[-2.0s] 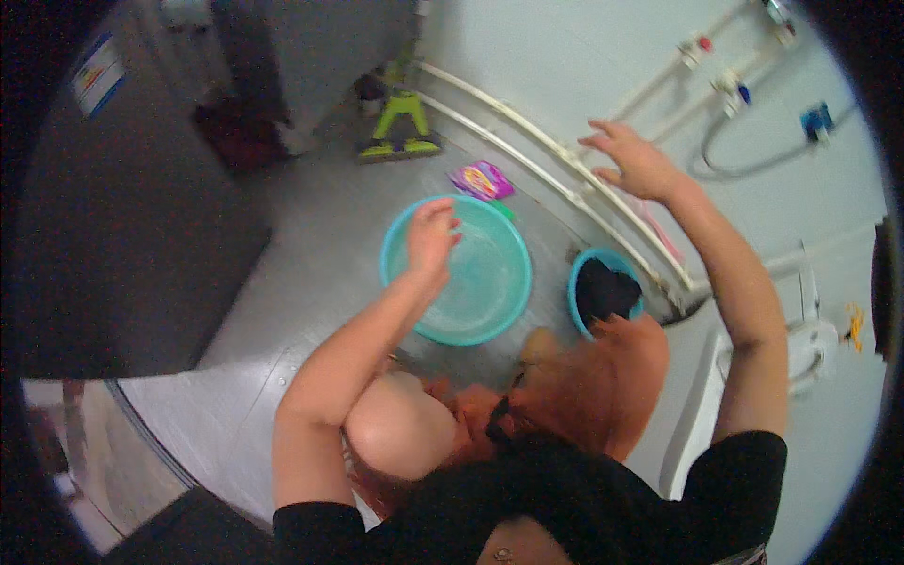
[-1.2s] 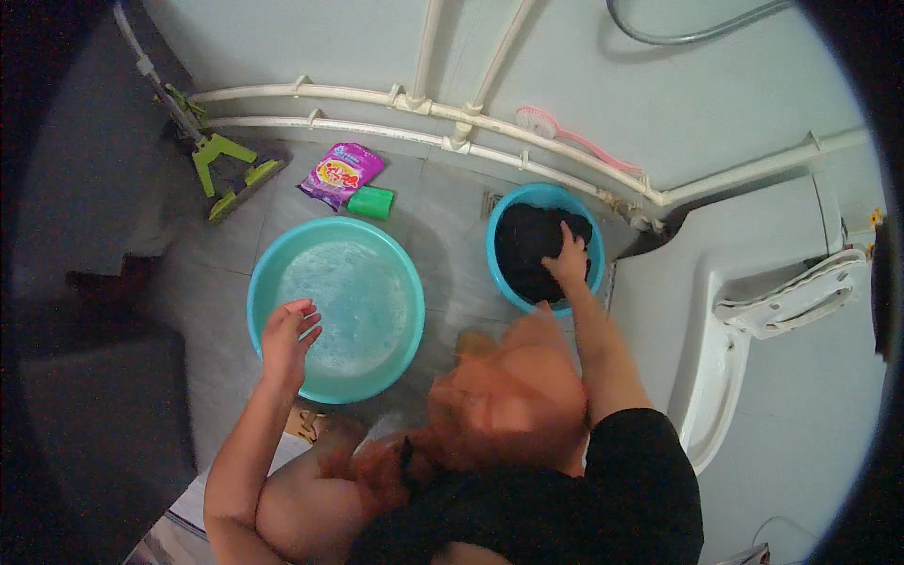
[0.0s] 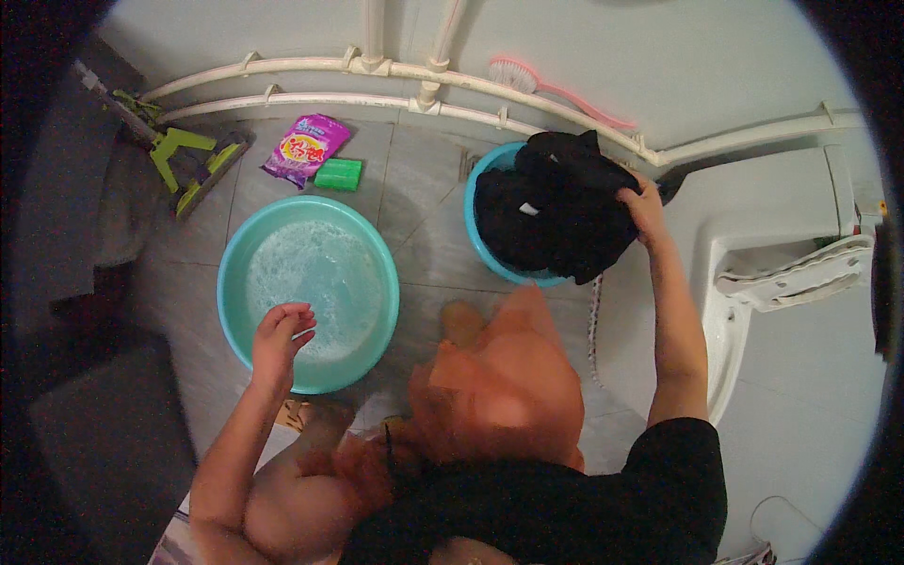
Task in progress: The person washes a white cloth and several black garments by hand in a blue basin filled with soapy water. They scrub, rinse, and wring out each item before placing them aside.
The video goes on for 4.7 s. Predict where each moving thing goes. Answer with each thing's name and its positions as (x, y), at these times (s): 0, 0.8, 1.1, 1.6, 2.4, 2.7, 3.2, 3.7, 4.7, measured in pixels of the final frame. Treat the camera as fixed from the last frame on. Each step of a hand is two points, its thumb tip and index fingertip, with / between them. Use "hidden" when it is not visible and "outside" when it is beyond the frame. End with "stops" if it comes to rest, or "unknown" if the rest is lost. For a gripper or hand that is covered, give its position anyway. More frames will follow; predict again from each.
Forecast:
black garment with white stripes: (571, 205) (253, 221) (306, 290) (320, 311) (323, 308) (324, 315) (344, 316) (336, 316) (361, 323)
left hand: (294, 316)/(304, 309) (252, 273)/(282, 257) (280, 317)/(278, 301) (292, 317)/(252, 279) (262, 349)/(246, 334) (302, 337)/(260, 305) (341, 353)/(317, 312) (311, 319)/(300, 307) (339, 338)/(323, 309)

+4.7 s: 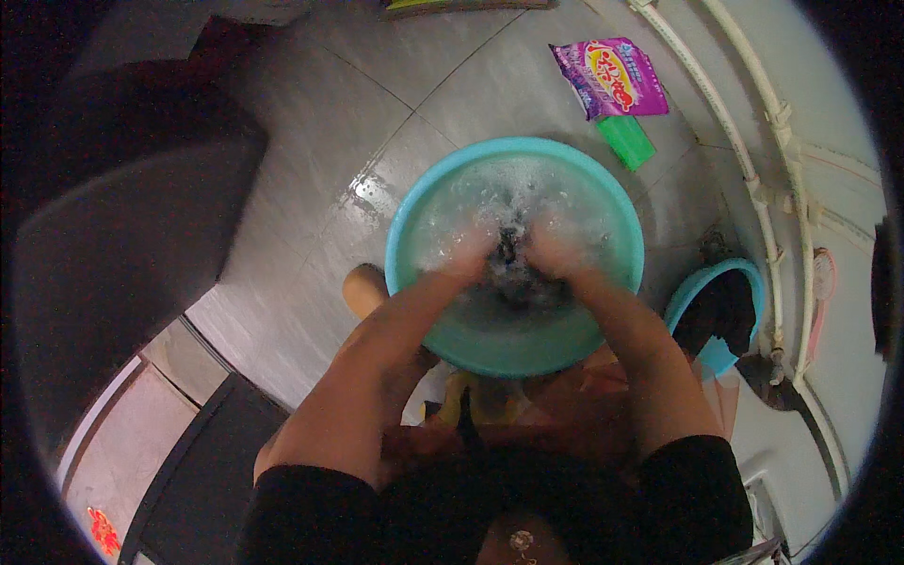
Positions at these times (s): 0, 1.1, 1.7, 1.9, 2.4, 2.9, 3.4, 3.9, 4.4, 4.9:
black garment with white stripes: (513, 268) (523, 273) (514, 248) (522, 250) (515, 266) (501, 248) (518, 265) (522, 276) (527, 245) (510, 263)
left hand: (486, 273)/(491, 230) (517, 302)/(497, 232) (507, 224)/(492, 190) (534, 287)/(528, 229) (501, 285)/(499, 221) (499, 222)/(480, 192) (510, 303)/(507, 236) (502, 276)/(490, 220) (503, 259)/(501, 205) (519, 304)/(507, 227)
right hand: (525, 251)/(533, 215) (537, 247)/(536, 218) (535, 182)/(544, 178) (558, 171)/(564, 168) (528, 263)/(522, 224) (522, 183)/(530, 178) (521, 259)/(538, 207) (517, 246)/(518, 208) (543, 203)/(538, 188) (536, 259)/(544, 222)

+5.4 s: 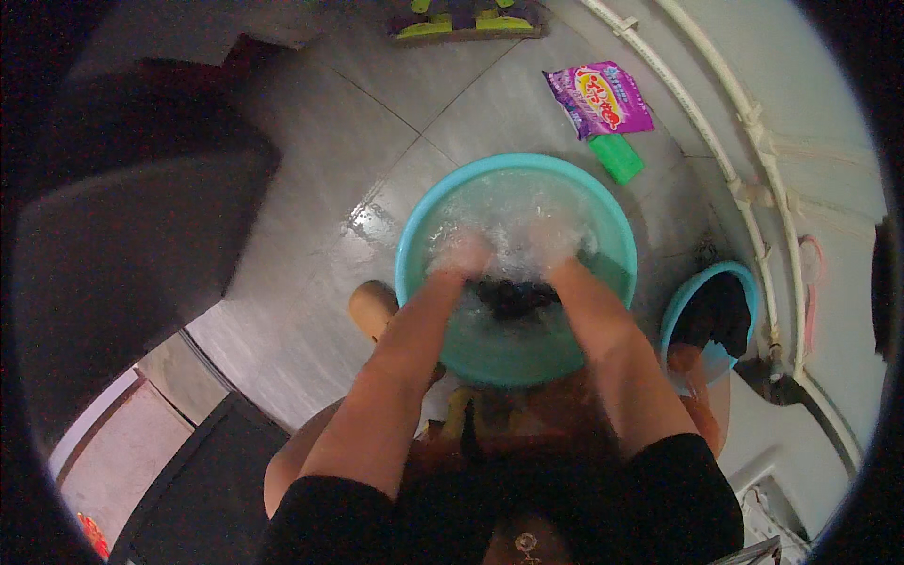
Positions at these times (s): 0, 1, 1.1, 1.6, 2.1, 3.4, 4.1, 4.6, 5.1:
black garment with white stripes: (511, 287) (513, 278) (514, 278) (523, 250) (508, 273) (514, 274) (510, 270) (519, 293) (530, 331)
left hand: (495, 254)/(482, 238) (503, 294)/(489, 250) (503, 282)/(487, 252) (513, 267)/(519, 232) (513, 320)/(501, 247) (513, 311)/(500, 237) (493, 241)/(478, 223) (500, 276)/(470, 258) (556, 349)/(489, 304)
right hand: (522, 221)/(534, 214) (527, 274)/(522, 246) (527, 267)/(520, 242) (562, 198)/(565, 184) (516, 280)/(519, 237) (535, 276)/(526, 238) (553, 232)/(555, 213) (606, 256)/(600, 232) (641, 275)/(643, 245)

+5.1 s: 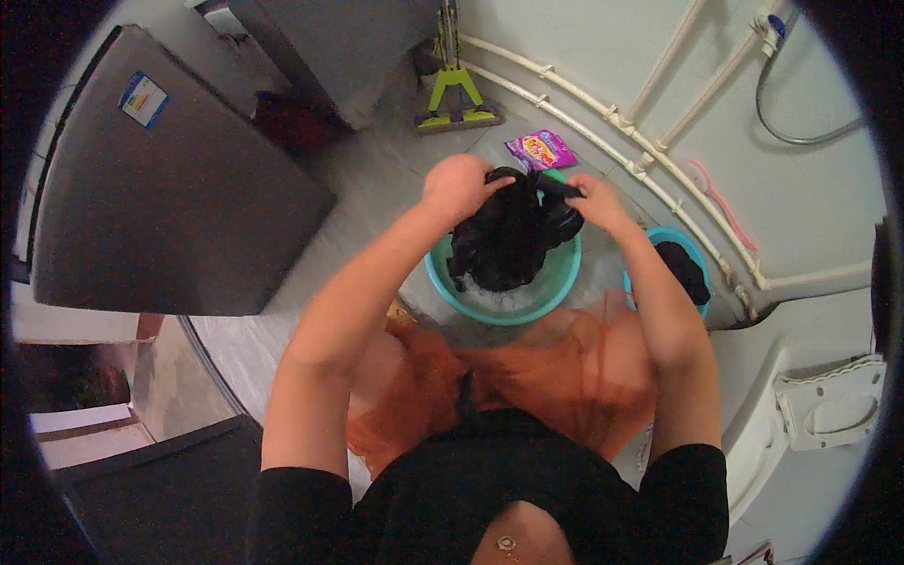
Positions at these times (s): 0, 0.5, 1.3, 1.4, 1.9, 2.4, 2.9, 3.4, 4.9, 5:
black garment with white stripes: (508, 229) (502, 232) (504, 208) (498, 213) (492, 223) (519, 200) (507, 187) (473, 174) (510, 179) (511, 175)
left hand: (512, 182)/(481, 183) (543, 168)/(520, 161) (460, 169)/(468, 174) (458, 159)/(463, 162) (499, 158)/(509, 157) (507, 217)/(503, 221) (515, 139)/(522, 138) (442, 63)/(452, 70) (448, 223)/(455, 206) (448, 219)/(453, 205)
right hand: (569, 201)/(566, 187) (517, 202)/(514, 170) (560, 157)/(543, 144) (544, 176)/(535, 163) (530, 179)/(521, 141) (542, 138)/(529, 131) (556, 133)/(532, 119) (540, 239)/(539, 223) (567, 104)/(539, 106) (569, 102)/(541, 102)

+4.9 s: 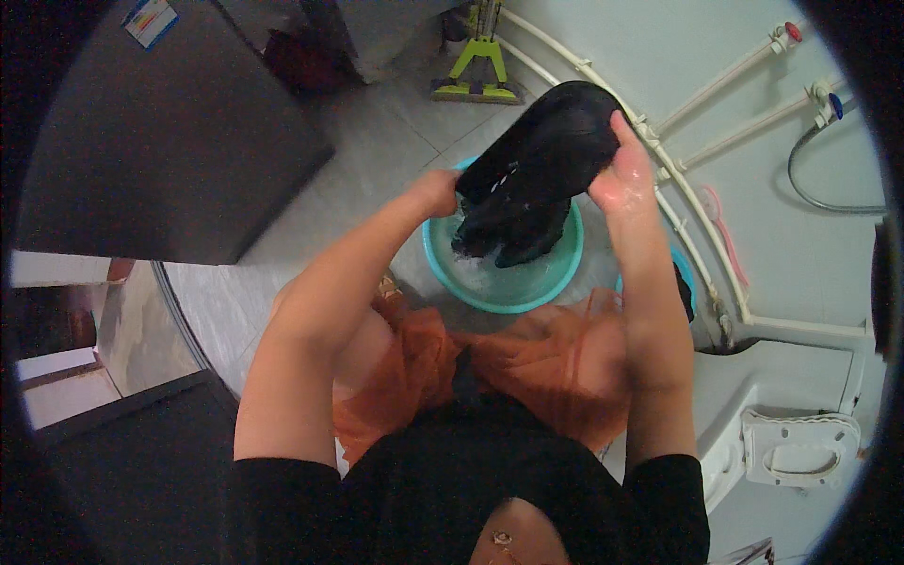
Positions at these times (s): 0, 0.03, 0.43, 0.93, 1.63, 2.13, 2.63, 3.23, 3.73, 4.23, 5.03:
black garment with white stripes: (534, 169) (536, 166) (512, 215) (529, 209) (574, 201) (569, 183) (546, 207) (552, 210) (520, 182) (528, 181) (514, 171)
left hand: (456, 201)/(465, 184) (456, 197)/(464, 183) (484, 135)/(481, 130) (537, 142)/(545, 118) (519, 195)/(523, 186) (536, 110)/(532, 121) (564, 144)/(559, 144) (598, 186)/(595, 154) (549, 92)/(552, 93) (501, 94)/(517, 103) (495, 89)/(496, 86)
right hand: (614, 111)/(584, 104) (617, 109)/(587, 101) (557, 200)/(566, 191) (554, 134)/(549, 138) (686, 121)/(648, 113) (694, 140)/(677, 139) (591, 163)/(594, 141) (625, 120)/(590, 115) (545, 194)/(545, 179) (585, 124)/(569, 110) (596, 160)/(599, 152)

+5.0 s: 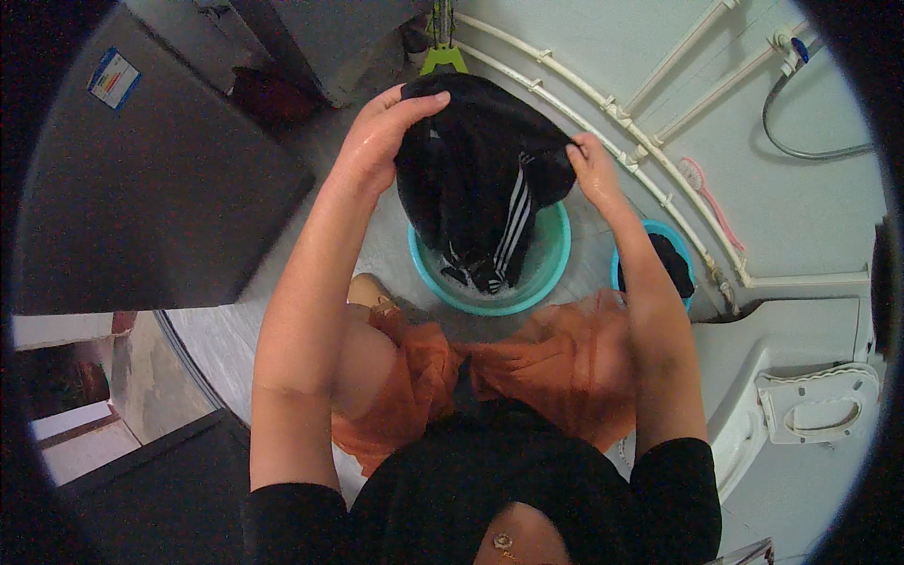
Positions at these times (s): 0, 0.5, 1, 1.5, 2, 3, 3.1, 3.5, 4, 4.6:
black garment with white stripes: (477, 177) (518, 169) (544, 168) (481, 239) (487, 263) (478, 246) (481, 251) (480, 255) (485, 228) (496, 248)
left hand: (440, 102)/(442, 98) (537, 84)/(532, 71) (572, 96)/(567, 90) (470, 237)/(460, 208) (468, 256)/(466, 243) (476, 266)/(461, 227) (476, 268)/(463, 229) (474, 244)/(458, 219) (452, 211)/(452, 210) (564, 162)/(537, 138)
right hand: (561, 150)/(563, 141) (627, 65)/(608, 51) (640, 72)/(616, 66) (488, 224)/(487, 205) (485, 236)/(486, 225) (492, 245)/(485, 221) (490, 245)/(484, 223) (491, 230)/(486, 221) (520, 197)/(519, 194) (505, 196)/(523, 157)

